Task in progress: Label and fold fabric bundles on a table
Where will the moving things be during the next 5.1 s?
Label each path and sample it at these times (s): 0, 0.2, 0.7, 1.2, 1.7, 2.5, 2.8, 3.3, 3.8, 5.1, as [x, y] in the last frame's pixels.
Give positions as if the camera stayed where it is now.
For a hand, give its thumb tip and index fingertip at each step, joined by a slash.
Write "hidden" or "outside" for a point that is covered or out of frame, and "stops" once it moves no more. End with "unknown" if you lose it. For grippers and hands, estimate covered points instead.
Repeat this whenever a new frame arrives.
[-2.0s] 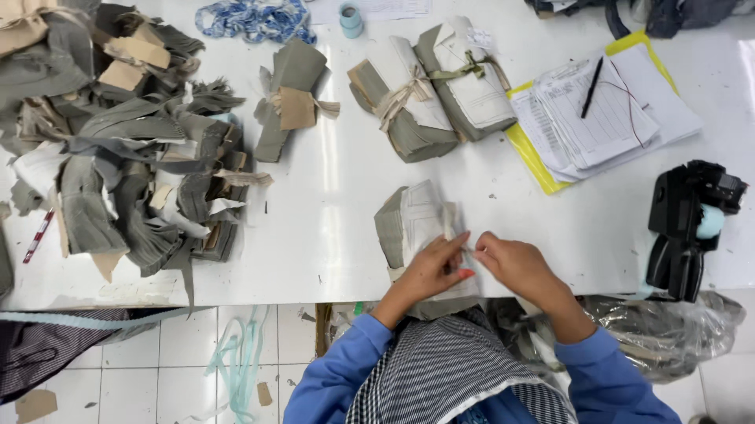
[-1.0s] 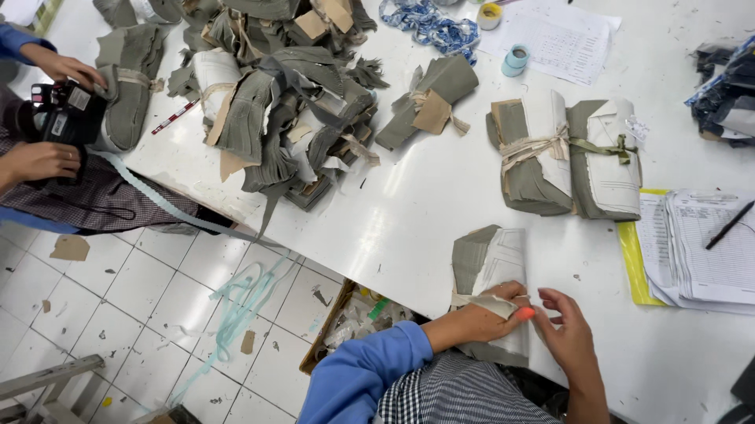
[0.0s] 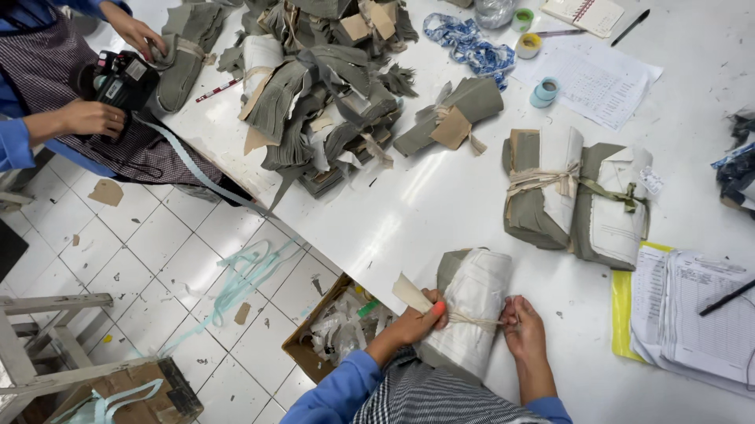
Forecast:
olive and white fabric bundle with wide cream tie: [467, 312] [467, 307] [464, 297] [469, 300] [468, 296] [463, 299] [470, 295] [594, 201] [607, 186] [606, 209]
narrow olive fabric bundle with tan tag: [449, 117] [449, 117] [449, 117] [449, 117] [449, 117] [449, 117] [449, 117] [449, 117] [452, 123] [460, 268]
left hand: [442, 302]/[439, 320] [451, 309]/[449, 316] [509, 340]/[509, 326] [490, 328]/[495, 318] [485, 299]/[482, 307] [453, 305]/[447, 290] [477, 307]/[452, 265] [479, 139]/[475, 121] [447, 134]/[420, 120] [434, 282]/[437, 255]
right hand: [516, 296]/[513, 302] [516, 314]/[508, 323] [509, 335]/[499, 332] [500, 321]/[499, 336] [490, 307]/[482, 290] [502, 303]/[498, 295] [490, 303]/[505, 280] [650, 198]/[689, 175] [569, 192]/[590, 175] [499, 265]/[515, 253]

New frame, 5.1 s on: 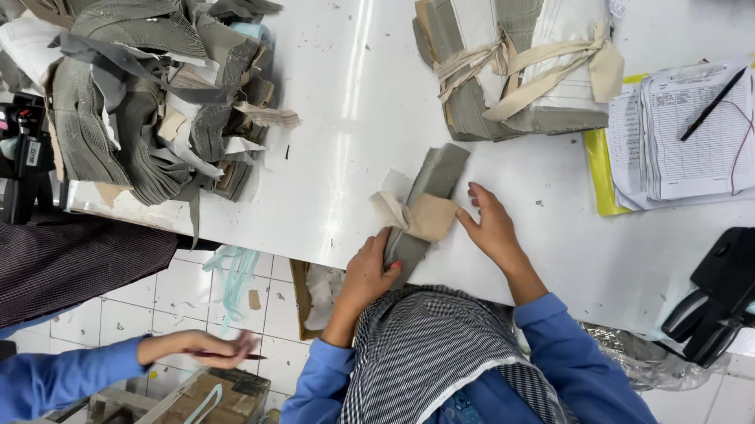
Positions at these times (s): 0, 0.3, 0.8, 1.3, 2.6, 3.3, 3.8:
narrow olive fabric bundle with tan tag: [422, 214] [424, 210] [413, 211] [410, 209] [421, 206] [479, 205] [499, 209]
left hand: [398, 264]/[390, 228] [406, 262]/[393, 226] [364, 251]/[364, 242] [389, 245]/[380, 245] [388, 254]/[364, 216] [482, 270]/[492, 233] [506, 287]/[502, 259]
right hand: [460, 211]/[473, 185] [434, 238]/[446, 214] [405, 278]/[391, 260] [381, 286]/[386, 246] [423, 268]/[427, 241] [488, 195]/[506, 184] outside

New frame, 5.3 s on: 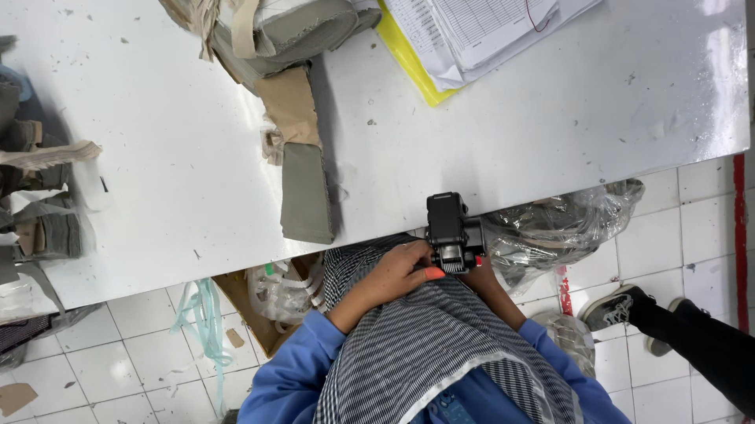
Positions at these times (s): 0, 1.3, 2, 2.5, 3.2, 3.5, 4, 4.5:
narrow olive fabric bundle with tan tag: [300, 144] [300, 144] [300, 144] [300, 144] [300, 144] [300, 144] [300, 144] [306, 171]
black label gun with light blue roll: [452, 234] [455, 241] [454, 241] [451, 244] [449, 246] [450, 244] [456, 214] [412, 201]
left hand: [443, 270]/[433, 261] [444, 261]/[443, 264] [441, 265]/[438, 266] [444, 270]/[437, 269] [446, 275]/[434, 265] [445, 275]/[434, 266] [410, 237]/[391, 209] [267, 250]/[266, 245]
right hand: [448, 262]/[454, 246] [482, 276]/[486, 261] [452, 260]/[456, 246] [451, 271]/[457, 244] [444, 268]/[452, 240] [450, 255]/[453, 241] [449, 270]/[466, 228] [410, 258]/[409, 236]

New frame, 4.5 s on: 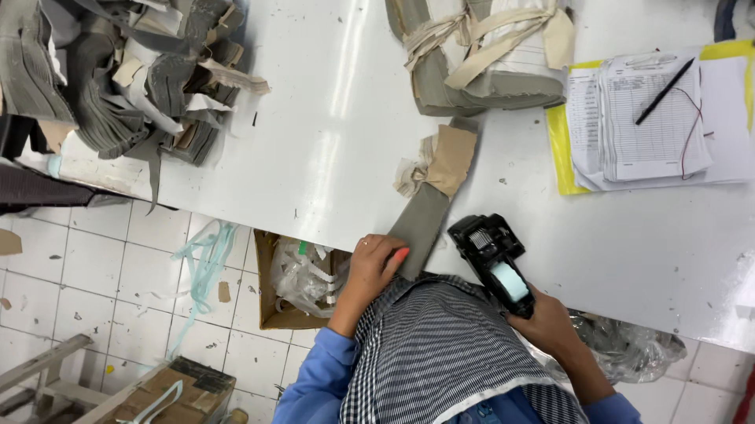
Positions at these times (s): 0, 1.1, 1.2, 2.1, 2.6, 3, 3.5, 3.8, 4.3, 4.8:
black label gun with light blue roll: [492, 260] [469, 243] [488, 250] [474, 245] [480, 252] [471, 255] [479, 255] [454, 250] [464, 261] [477, 260]
left hand: [405, 251]/[403, 246] [407, 231]/[397, 232] [405, 219]/[394, 221] [402, 227]/[391, 227] [395, 211]/[385, 212] [404, 228]/[391, 228] [400, 220]/[391, 219] [404, 256]/[394, 228] [402, 232]/[389, 233] [404, 228]/[391, 228]
right hand: [508, 317]/[510, 296] [497, 296]/[496, 275] [513, 306]/[512, 269] [496, 300]/[495, 265] [500, 306]/[502, 271] [492, 309]/[491, 273] [496, 309]/[500, 267] [481, 295]/[483, 276] [493, 311]/[487, 281] [494, 314]/[503, 271]

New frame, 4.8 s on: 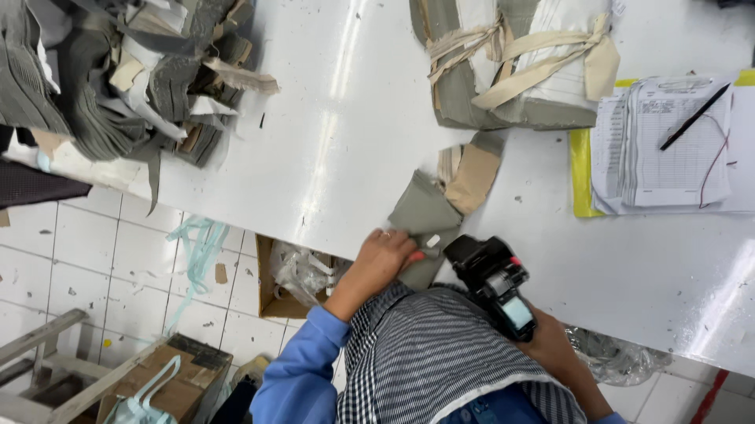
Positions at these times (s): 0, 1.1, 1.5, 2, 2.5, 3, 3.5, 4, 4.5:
black label gun with light blue roll: [491, 281] [471, 277] [470, 282] [467, 281] [467, 276] [478, 285] [490, 284] [486, 294] [465, 284]
left hand: [423, 256]/[409, 253] [413, 252]/[400, 241] [408, 252]/[392, 239] [419, 282]/[405, 261] [422, 286]/[412, 259] [419, 264]/[407, 262] [420, 262]/[407, 253] [416, 271]/[404, 271] [421, 294]/[407, 267]
right hand: [506, 339]/[516, 294] [494, 325]/[497, 306] [491, 323]/[495, 305] [486, 325]/[489, 303] [489, 323]/[493, 305] [499, 335]/[498, 313] [502, 340]/[510, 298] [507, 352]/[507, 322] [479, 329]/[483, 309]

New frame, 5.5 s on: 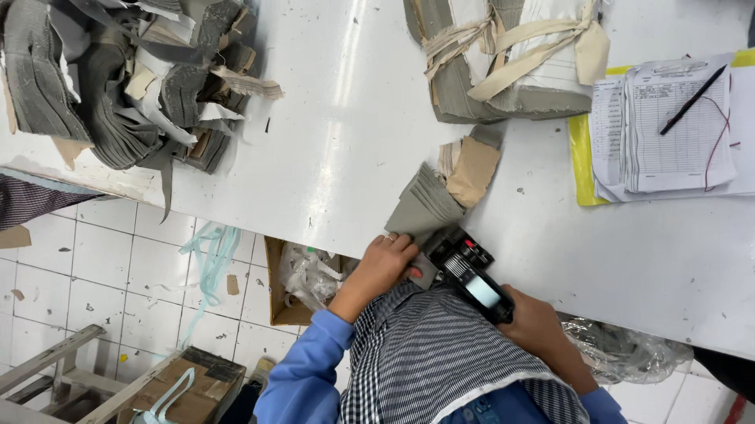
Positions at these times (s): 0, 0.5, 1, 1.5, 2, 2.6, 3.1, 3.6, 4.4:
black label gun with light blue roll: [468, 271] [481, 276] [491, 277] [495, 278] [487, 276] [466, 272] [468, 275] [474, 282] [462, 274]
left hand: [425, 275]/[412, 255] [421, 256]/[408, 254] [421, 249]/[408, 245] [411, 237]/[395, 241] [398, 223]/[384, 224] [423, 274]/[408, 259] [423, 280]/[408, 261] [419, 268]/[407, 262] [421, 279]/[406, 258]
right hand: [491, 318]/[496, 300] [500, 326]/[503, 303] [505, 333]/[513, 292] [503, 333]/[513, 310] [500, 330]/[507, 297] [482, 320]/[488, 296] [485, 323]/[491, 310] [490, 334]/[493, 304] [484, 322]/[489, 302]

